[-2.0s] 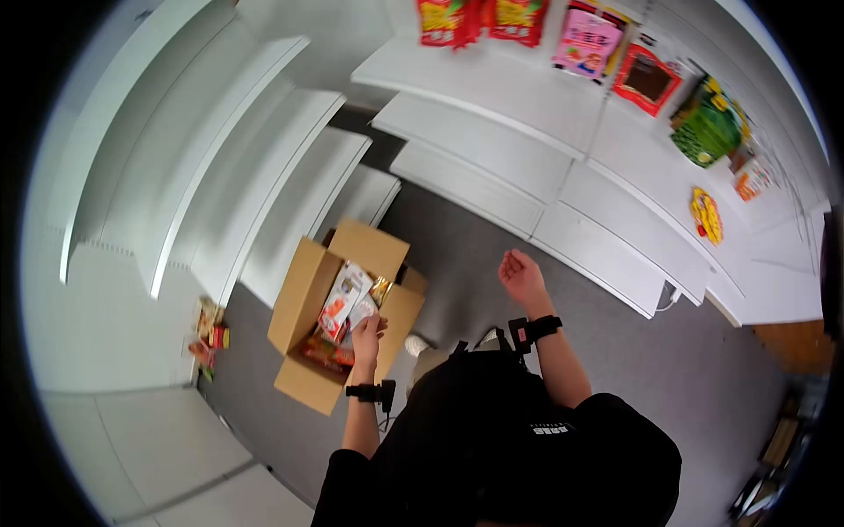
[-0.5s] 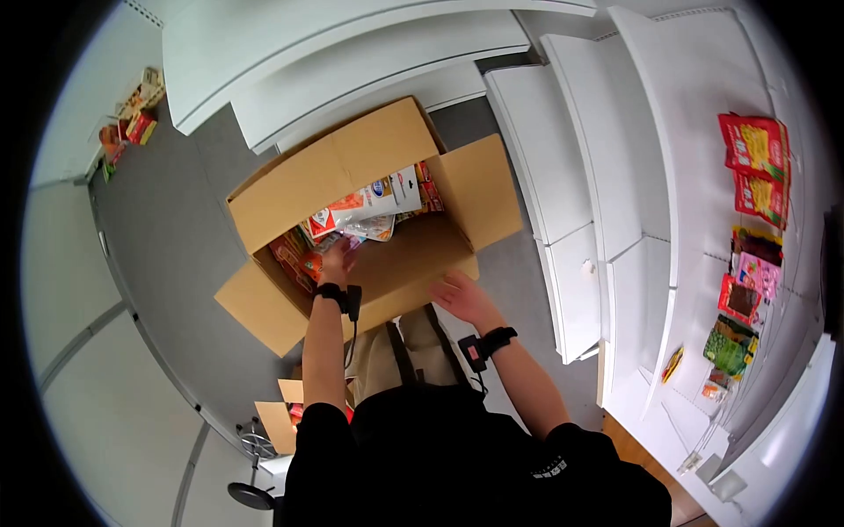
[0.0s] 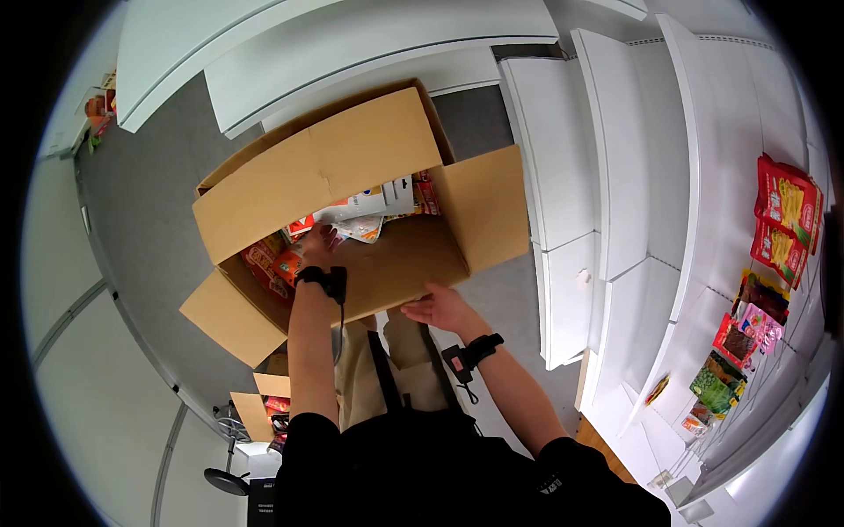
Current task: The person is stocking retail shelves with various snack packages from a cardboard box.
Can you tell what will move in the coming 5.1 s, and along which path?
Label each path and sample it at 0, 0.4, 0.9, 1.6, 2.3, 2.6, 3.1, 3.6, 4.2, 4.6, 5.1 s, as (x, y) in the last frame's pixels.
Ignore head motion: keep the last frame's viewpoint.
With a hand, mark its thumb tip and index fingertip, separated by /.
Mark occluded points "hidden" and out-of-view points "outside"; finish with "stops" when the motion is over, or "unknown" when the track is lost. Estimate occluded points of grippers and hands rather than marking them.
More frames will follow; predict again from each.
white and red fish snack packet: (336, 211) (336, 213) (372, 278) (507, 371) (685, 405) (689, 431) (686, 430) (672, 431) (689, 408) (703, 394) (729, 404)
left hand: (319, 222)/(328, 223) (313, 227)/(318, 223) (338, 295)/(349, 277) (468, 409)/(466, 374) (554, 425)/(567, 394) (635, 464)/(640, 444) (646, 442)/(649, 434) (647, 427)/(649, 421) (668, 384)/(666, 377) (681, 366)/(676, 361) (692, 366)/(692, 362)
right hand: (428, 280)/(413, 290) (425, 287)/(413, 303) (402, 299)/(386, 299) (524, 421)/(525, 359) (668, 465)/(681, 441) (667, 458)/(679, 436) (669, 455)/(676, 436) (662, 450)/(667, 436) (690, 429)/(693, 418) (708, 411)/(707, 404) (725, 409)/(726, 403)

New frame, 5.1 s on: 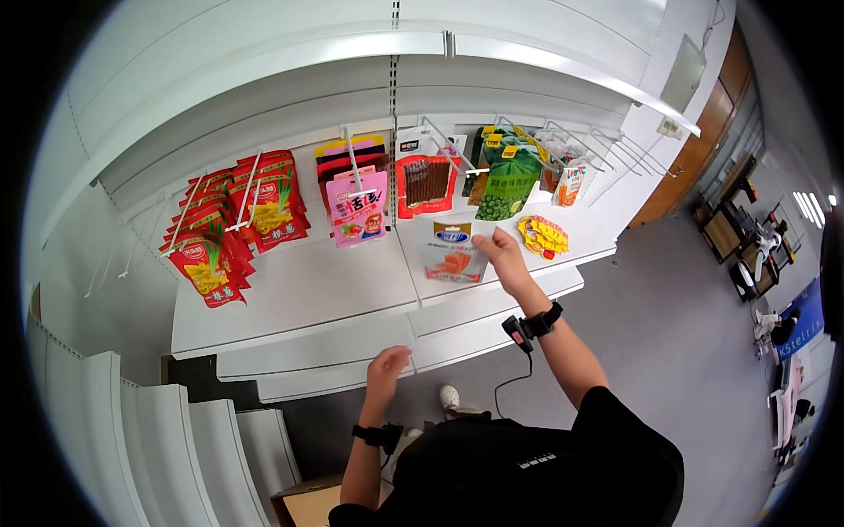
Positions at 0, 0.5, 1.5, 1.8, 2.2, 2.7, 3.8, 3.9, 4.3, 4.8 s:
white and red fish snack packet: (455, 254) (457, 219) (424, 187) (420, 179) (429, 184) (428, 174) (433, 183) stops
left hand: (404, 358)/(406, 349) (404, 328)/(405, 321) (402, 321)/(401, 316) (404, 323)/(402, 319) (408, 327)/(406, 323) (406, 349)/(402, 344) outside outside outside outside
right hand: (478, 238)/(471, 235) (488, 187)/(482, 185) (456, 158)/(450, 158) (452, 152)/(446, 152) (455, 153)/(449, 153) (462, 167)/(457, 164) (428, 341)/(423, 337) (419, 363)/(413, 359) (388, 410)/(382, 406) (338, 467)/(336, 466)

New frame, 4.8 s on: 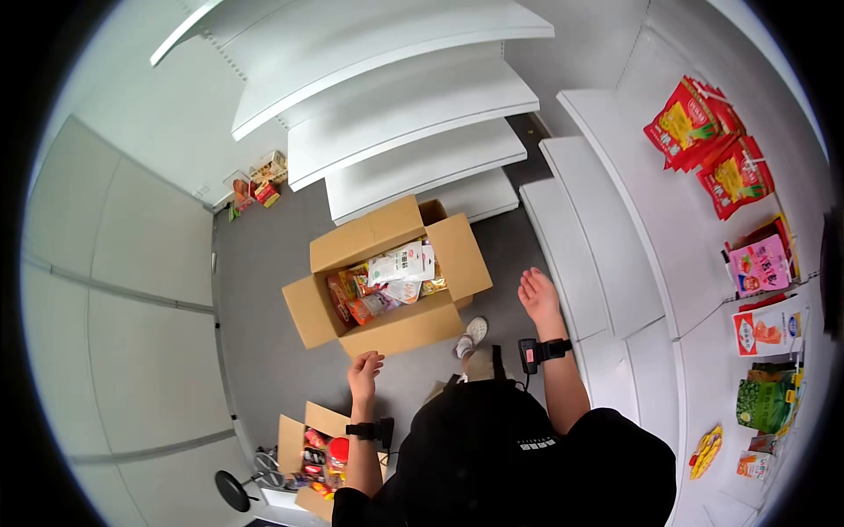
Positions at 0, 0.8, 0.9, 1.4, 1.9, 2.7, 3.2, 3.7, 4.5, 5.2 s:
white spicy gluten strip packet: (401, 263) (401, 263) (401, 263) (401, 263) (401, 263) (413, 263) (404, 263) (375, 262) (398, 222) (487, 275)
left hand: (373, 356)/(377, 353) (361, 304)/(360, 305) (365, 303)/(364, 304) (381, 285)/(383, 287) (389, 287)/(390, 289) (396, 276)/(393, 267) (386, 281)/(385, 276) (360, 272)/(359, 273) (379, 238)/(386, 238) (451, 311)/(463, 304)
right hand: (536, 274)/(534, 271) (443, 280)/(440, 286) (442, 279)/(439, 286) (440, 298)/(436, 306) (447, 294)/(440, 303) (448, 293)/(440, 303) (445, 292)/(440, 301) (436, 290)/(431, 296) (409, 265)/(413, 261) (477, 329)/(481, 316)

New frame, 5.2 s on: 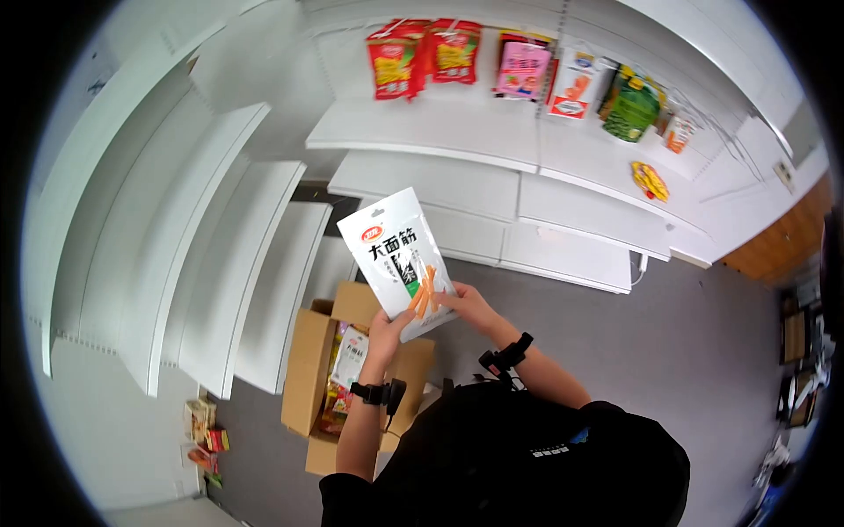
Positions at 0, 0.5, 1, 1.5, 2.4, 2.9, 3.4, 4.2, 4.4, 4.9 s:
white spicy gluten strip packet: (400, 262) (541, 236) (608, 222) (609, 182) (600, 101) (592, 100) (583, 89) stops
left hand: (411, 313)/(411, 303) (534, 286)/(531, 277) (593, 267)/(588, 261) (600, 220)/(595, 215) (580, 139)/(578, 138) (571, 135)/(567, 128) (550, 138)/(545, 131) (540, 154)/(537, 149) (540, 164)/(536, 160) (543, 171)/(540, 171)
right hand: (437, 297)/(429, 292) (559, 283)/(549, 271) (613, 268)/(605, 259) (617, 224)/(609, 216) (609, 133)/(604, 129) (599, 129)/(595, 126) (590, 115)/(586, 114) (592, 152)/(581, 163) (594, 170)/(579, 181) (598, 190)/(581, 197)

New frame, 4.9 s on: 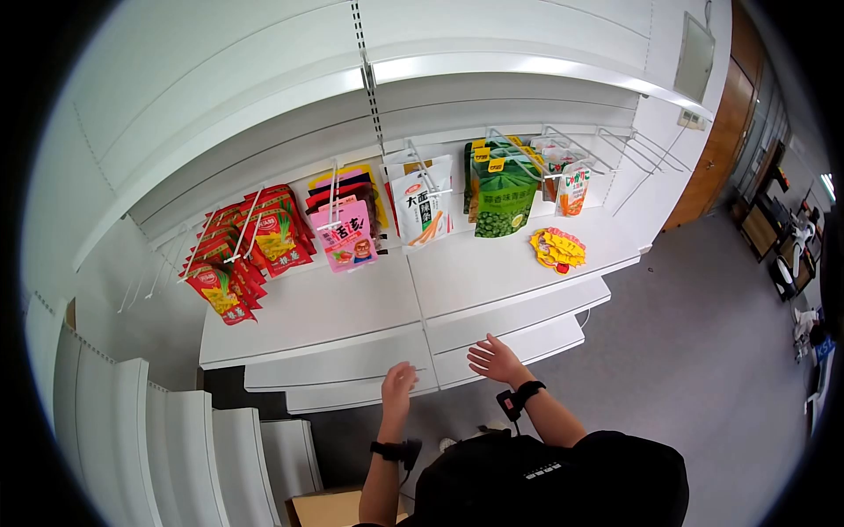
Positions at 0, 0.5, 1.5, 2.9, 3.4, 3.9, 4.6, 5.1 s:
white spicy gluten strip packet: outside outside outside outside outside (349, 526) outside outside
left hand: (410, 372)/(409, 365) (435, 403)/(434, 396) (406, 523)/(403, 516) outside outside outside outside outside
right hand: (490, 336)/(476, 344) (519, 358)/(502, 366) (468, 445)/(459, 452) (372, 520)/(377, 523) (357, 520)/(363, 526) (364, 519)/(373, 525) (363, 521)/(371, 526) outside

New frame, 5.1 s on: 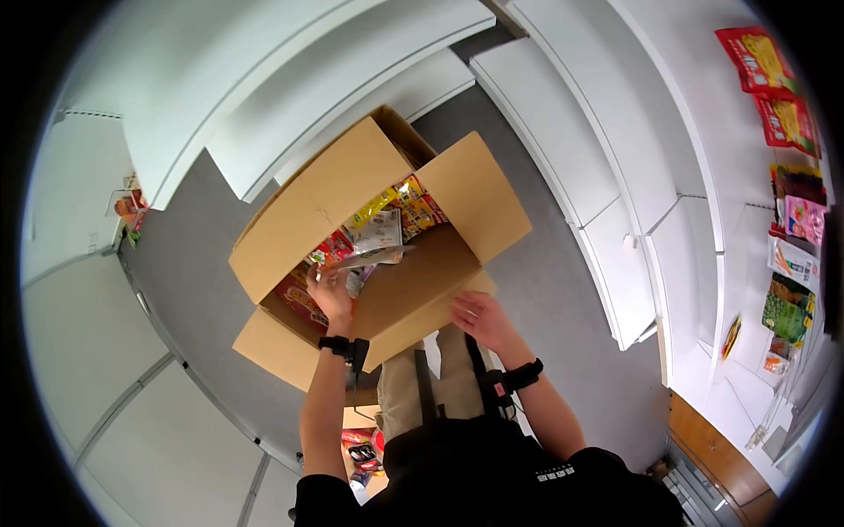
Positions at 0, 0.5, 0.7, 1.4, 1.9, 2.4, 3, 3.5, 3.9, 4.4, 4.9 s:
white spicy gluten strip packet: (365, 258) (335, 317) (354, 358) (599, 446) (700, 442) (708, 441) (751, 380) (779, 338) (795, 322) (794, 309) (794, 303)
left hand: (341, 269)/(336, 271) (321, 341)/(322, 342) (328, 377)/(329, 378) (557, 483)/(562, 473) (687, 456)/(689, 447) (695, 448)/(702, 435) (742, 386)/(745, 375) (774, 341)/(775, 332) (792, 327)/(792, 318) (793, 312)/(792, 304) (792, 307)/(791, 300)
right hand: (476, 295)/(465, 293) (493, 343)/(475, 342) (511, 359)/(489, 350) (582, 461)/(581, 423) (661, 465)/(665, 447) (675, 463)/(678, 449) (722, 406)/(722, 394) (754, 361)/(754, 351) (772, 346)/(772, 337) (775, 334)/(775, 324) (776, 331)/(775, 321)

